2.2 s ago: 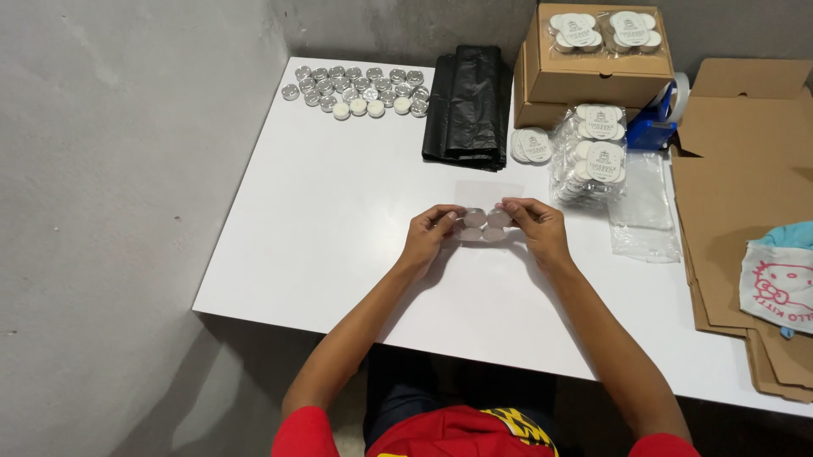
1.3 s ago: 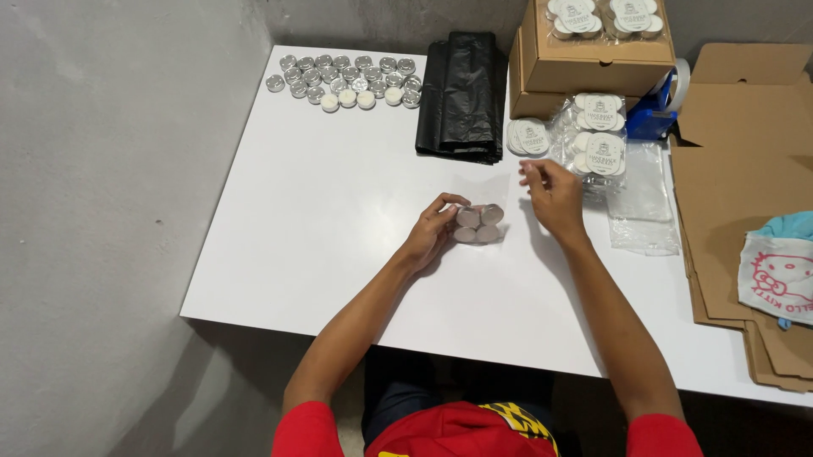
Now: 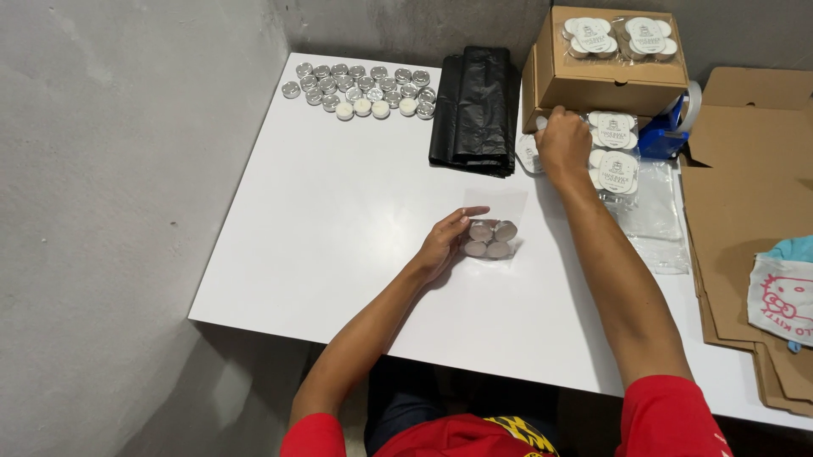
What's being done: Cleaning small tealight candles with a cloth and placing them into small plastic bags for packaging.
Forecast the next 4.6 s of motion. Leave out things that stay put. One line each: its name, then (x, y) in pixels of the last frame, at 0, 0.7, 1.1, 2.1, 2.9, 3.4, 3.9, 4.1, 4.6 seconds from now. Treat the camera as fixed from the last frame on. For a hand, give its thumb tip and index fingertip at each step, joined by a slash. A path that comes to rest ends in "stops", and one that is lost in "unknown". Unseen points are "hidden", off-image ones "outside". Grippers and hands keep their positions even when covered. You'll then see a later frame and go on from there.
white printed paper label: (540, 126) (551, 151) (521, 156) (504, 221) (493, 230) (494, 238) stops
left hand: (468, 215)/(489, 205) (475, 221)/(493, 207) (487, 230)/(496, 205) (481, 246)/(490, 212) (480, 250)/(490, 214) (480, 249)/(491, 211) (479, 247)/(489, 211) (484, 235)/(493, 212) (485, 225)/(486, 221)
right hand: (552, 131)/(557, 128) (565, 126)/(557, 112) (535, 159)/(527, 151) (512, 199)/(506, 201) (508, 209)/(496, 212) (507, 220)/(499, 220) (504, 217)/(495, 215) (535, 182)/(532, 167) (510, 226)/(507, 217)

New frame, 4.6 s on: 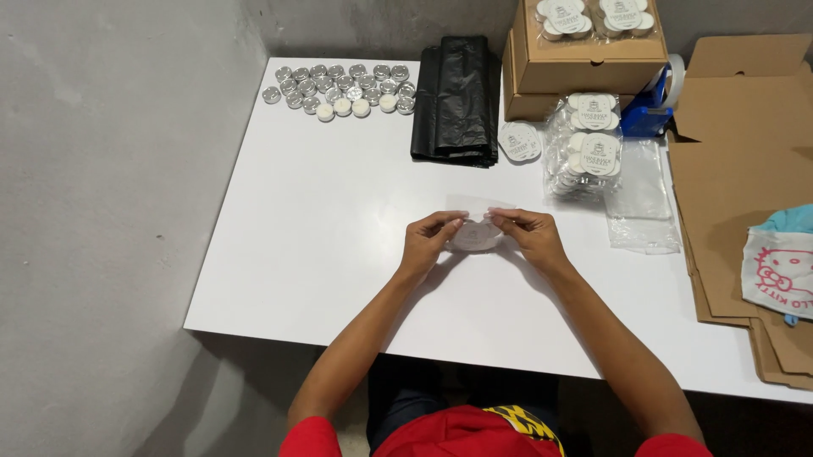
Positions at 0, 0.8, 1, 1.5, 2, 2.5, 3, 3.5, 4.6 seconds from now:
clear plastic bag of four tealight candles: (476, 231) (479, 230) (477, 227) (477, 232) (466, 222) (460, 220) (457, 221) (456, 221) (488, 252)
white printed paper label: (474, 235) hidden hidden hidden (466, 229) (448, 221) (447, 222) (446, 221) hidden
left hand: (465, 220)/(466, 216) (457, 225)/(457, 234) (451, 222)/(452, 235) (464, 234)/(444, 212) (461, 231)/(460, 217) (451, 222)/(445, 207) (447, 224)/(440, 207) (448, 223)/(440, 206) (486, 262)/(491, 263)
right hand: (493, 219)/(489, 210) (504, 222)/(510, 232) (502, 222)/(505, 213) (487, 240)/(489, 229) (540, 195)/(544, 185) (670, 101)/(670, 99) (656, 99)/(662, 105) (650, 114)/(662, 122) (527, 242)/(512, 240)

